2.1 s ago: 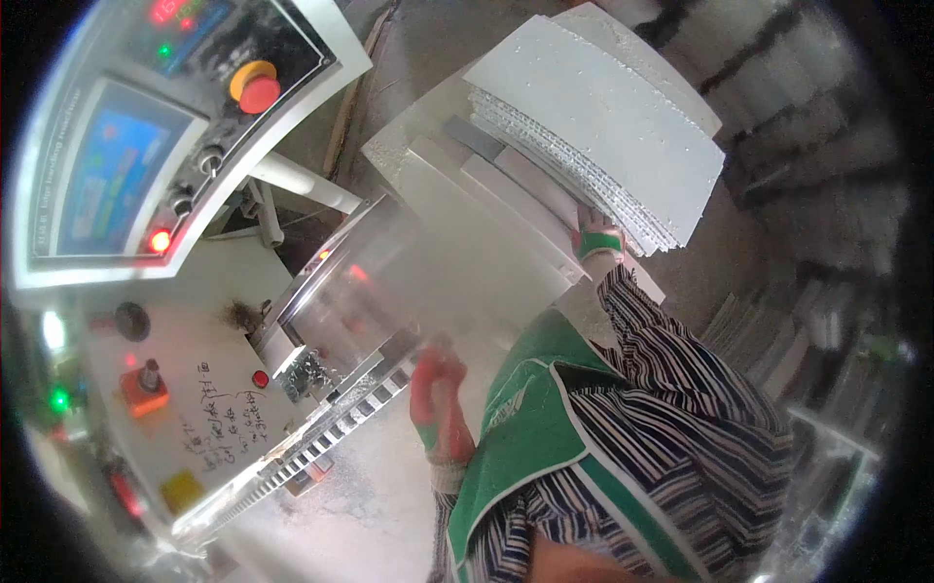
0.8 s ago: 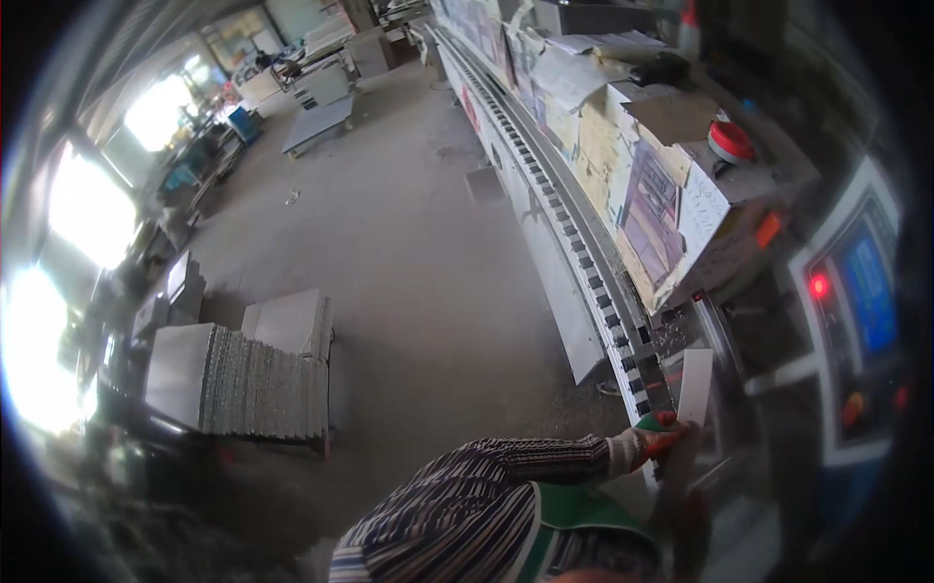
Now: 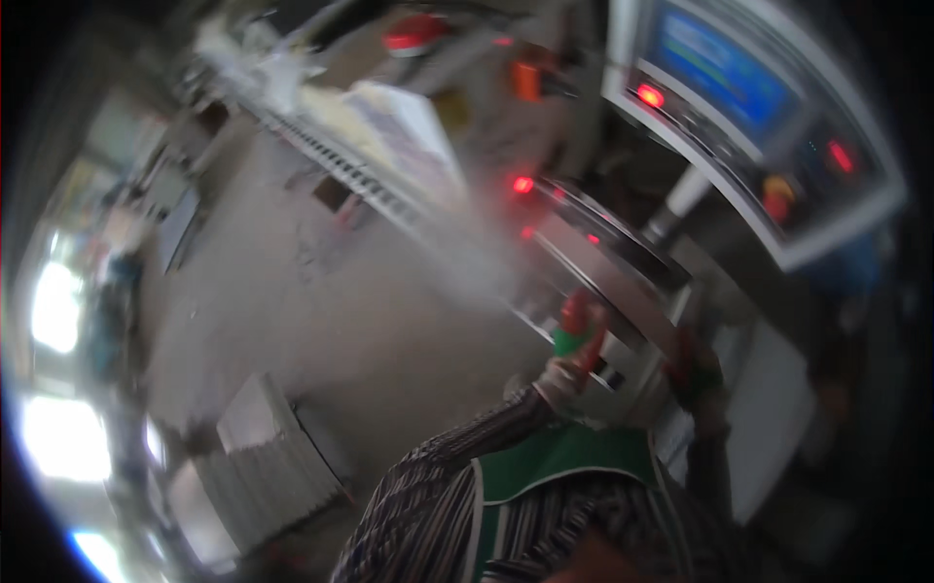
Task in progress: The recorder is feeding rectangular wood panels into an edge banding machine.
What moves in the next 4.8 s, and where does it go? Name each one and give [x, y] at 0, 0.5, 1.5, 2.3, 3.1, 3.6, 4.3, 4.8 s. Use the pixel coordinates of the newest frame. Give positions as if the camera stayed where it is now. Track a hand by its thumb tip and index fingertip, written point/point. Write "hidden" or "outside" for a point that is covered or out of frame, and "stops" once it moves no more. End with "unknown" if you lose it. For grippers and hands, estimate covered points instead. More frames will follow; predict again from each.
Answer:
narrow pale wood panel: [613, 284] [615, 259] [622, 254] [631, 251] [629, 247] [597, 223] [584, 217] [562, 202]
left hand: [583, 316]/[586, 298] [617, 286]/[606, 262] [603, 272]/[590, 248] [613, 287]/[603, 248] [611, 270]/[599, 242] [564, 221]/[560, 207] [550, 291]/[554, 268] [492, 331]/[498, 316]
right hand: [670, 367]/[685, 326] [671, 344]/[684, 302] [688, 339]/[697, 306] [695, 346]/[703, 325] [695, 341]/[700, 324] [653, 306]/[658, 286] [606, 253]/[607, 248] [570, 228]/[572, 217]

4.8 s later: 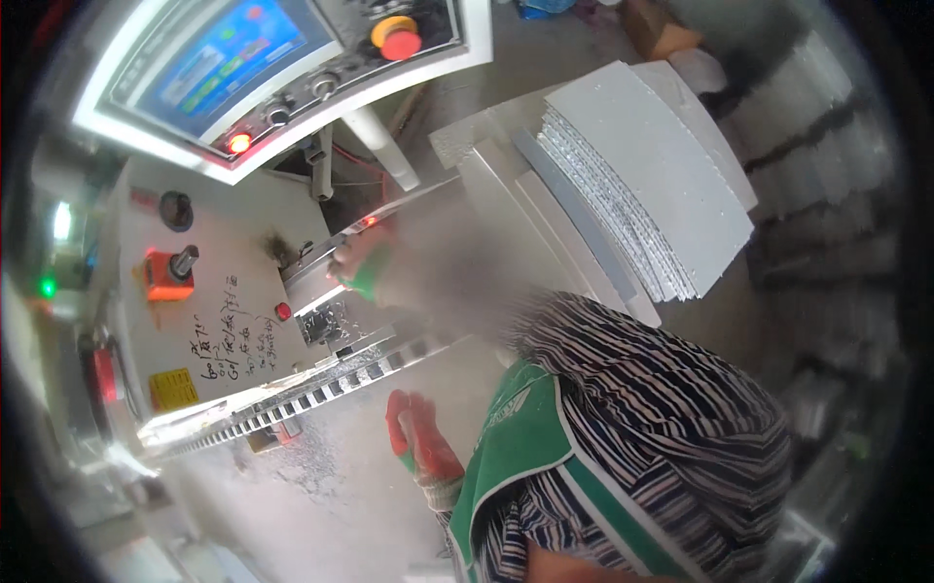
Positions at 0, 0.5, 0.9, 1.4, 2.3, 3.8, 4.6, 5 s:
narrow dark gray wood panel: [579, 213] [577, 206] [573, 208] [567, 227] [395, 267] [393, 244] stops
left hand: [405, 416]/[399, 396] [417, 401]/[413, 379] [428, 382]/[424, 358] [471, 339]/[461, 318] [413, 301]/[408, 279] [418, 253]/[389, 251] [398, 260]/[396, 257] [412, 256]/[392, 254]
right hand: [351, 279]/[343, 270] [571, 231]/[582, 206] [582, 254]/[599, 235] [594, 263]/[596, 249] [537, 247]/[509, 222] [528, 200]/[503, 186] [526, 197]/[505, 190] [526, 198]/[509, 194]

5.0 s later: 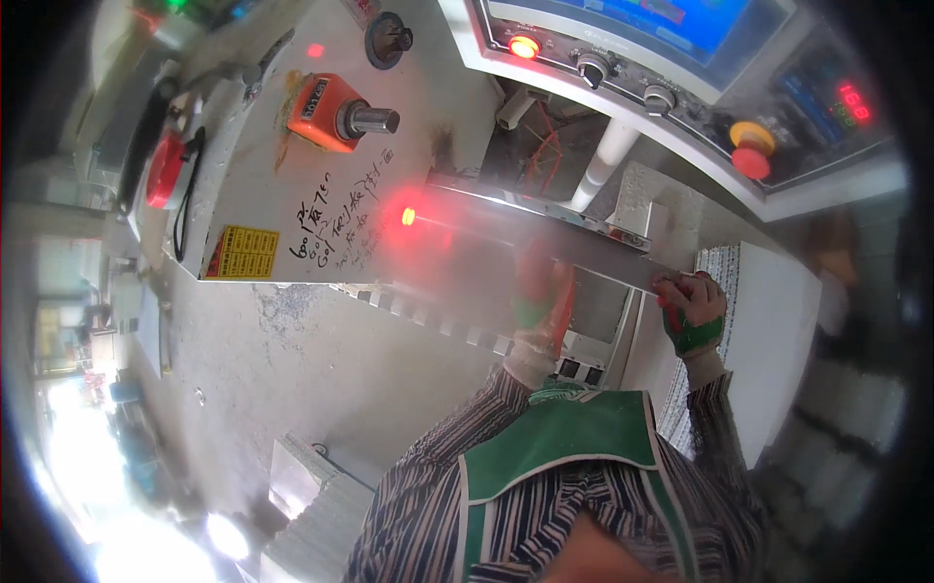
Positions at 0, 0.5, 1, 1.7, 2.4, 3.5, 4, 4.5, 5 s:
narrow dark gray wood panel: [555, 240] [536, 237] [501, 225] [487, 215] [485, 206] hidden hidden hidden hidden
narrow pale wood panel: hidden hidden hidden hidden [657, 335] [649, 337] [664, 344] [605, 340] [566, 275]
left hand: [562, 263]/[546, 243] [533, 260]/[517, 235] [499, 244]/[488, 226] [491, 292]/[499, 271] [499, 370]/[498, 343] [549, 383]/[554, 354] [572, 370]/[579, 344] [595, 349]/[610, 340] [559, 279]/[569, 273]
right hand: [669, 297]/[663, 286] [646, 292]/[640, 280] [585, 273]/[579, 253] [525, 243]/[513, 226] [641, 332]/[665, 315] [636, 363]/[650, 355] [667, 393]/[667, 379] [655, 391]/[639, 375] [656, 357]/[670, 310]

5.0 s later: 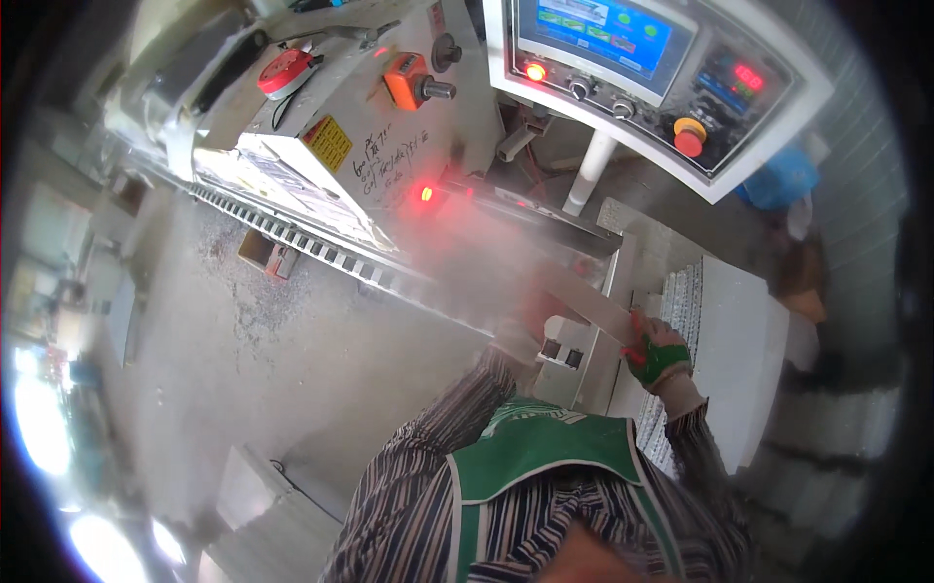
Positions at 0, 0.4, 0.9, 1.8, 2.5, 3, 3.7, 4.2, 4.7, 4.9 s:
narrow pale wood panel: [543, 274] [542, 247] [546, 239] [544, 235] [538, 235] [517, 227] [487, 222] [466, 214] [467, 208] hidden
left hand: [537, 272]/[545, 270] [547, 289]/[535, 271] [562, 268]/[539, 246] [551, 265]/[530, 235] [544, 263]/[519, 239] [506, 240]/[493, 227] [513, 281]/[498, 256] [476, 351]/[466, 323] [459, 372]/[460, 350] [471, 376]/[474, 352]
right hand: [627, 358]/[639, 314] [627, 315]/[632, 272] [638, 305]/[638, 274] [642, 305]/[642, 279] [643, 301]/[643, 288] [617, 294]/[615, 277] [552, 262]/[551, 246] [510, 239]/[511, 219] [572, 290]/[581, 267] [624, 366]/[647, 352]

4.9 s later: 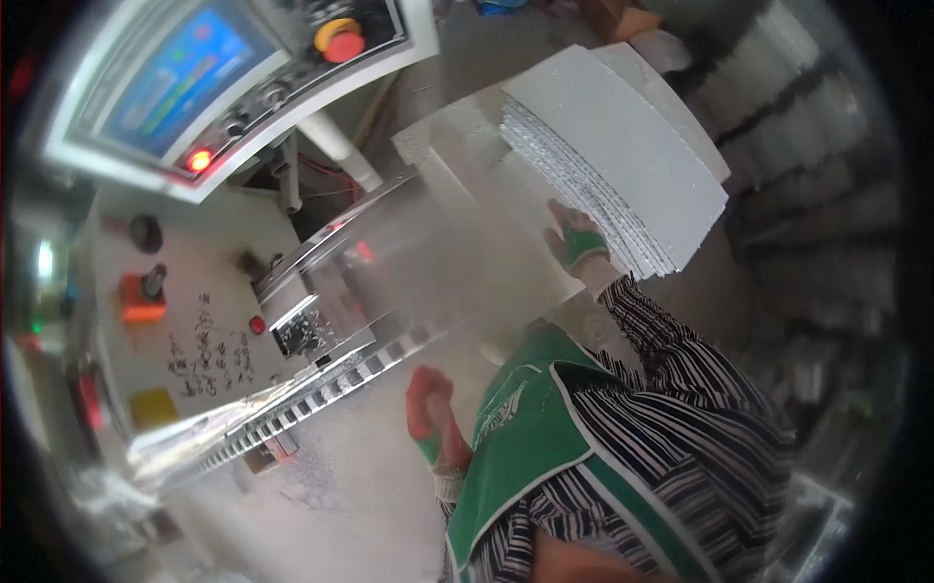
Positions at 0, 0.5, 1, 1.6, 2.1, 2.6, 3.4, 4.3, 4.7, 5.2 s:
narrow pale wood panel: [558, 222] [565, 232] [555, 250] [443, 297] [374, 260] [371, 240] [359, 245] stops
left hand: [436, 394]/[421, 373] [455, 379]/[443, 359] [468, 359]/[453, 337] [431, 298]/[430, 276] [395, 294]/[377, 281] [398, 237]/[371, 245] [376, 264]/[345, 264] [379, 265]/[353, 268] stops
right hand: [544, 235]/[547, 205] [563, 270]/[562, 244] [575, 279]/[565, 256] [564, 298]/[529, 257] [502, 223]/[457, 188] [498, 192]/[460, 166] [479, 197]/[444, 178] [485, 190]/[463, 180] stops

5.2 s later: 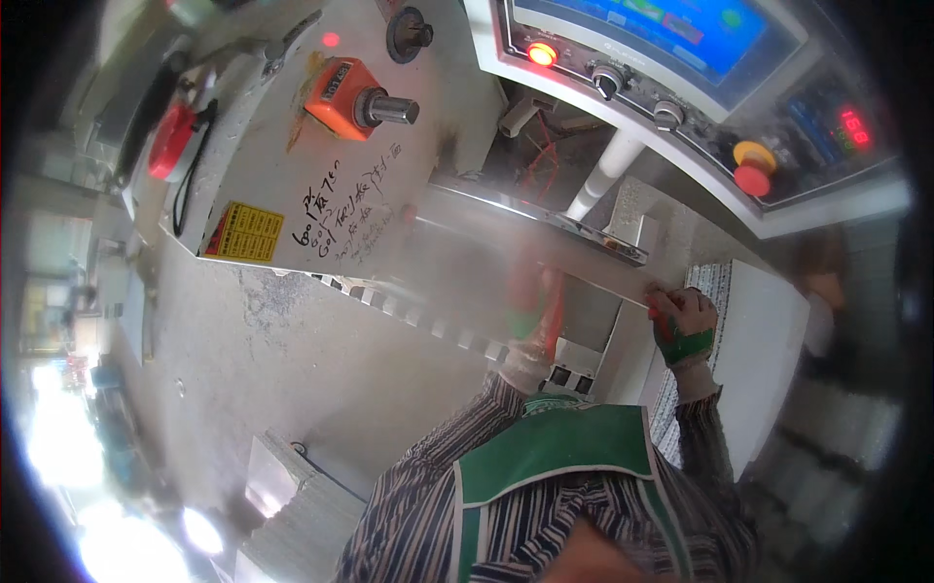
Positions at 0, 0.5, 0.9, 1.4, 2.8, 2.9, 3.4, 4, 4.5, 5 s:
narrow pale wood panel: [549, 249] [499, 234] [495, 222] [473, 211] hidden hidden hidden hidden hidden hidden
left hand: [556, 279]/[531, 248] [487, 253]/[476, 229] [511, 239]/[492, 220] [489, 319]/[486, 298] [146, 226]/[192, 205] [148, 211]/[192, 195] [195, 280]/[228, 260] [351, 363]/[371, 352] [211, 318]/[243, 288] [136, 226]/[184, 213]
right hand: [660, 310]/[656, 297] [610, 294]/[605, 274] [571, 273]/[566, 253] [520, 240]/[516, 219] [635, 397]/[642, 386] [631, 403]/[640, 391] [622, 402]/[645, 386] [586, 362]/[617, 344] [607, 373]/[635, 358] [629, 400]/[647, 387]

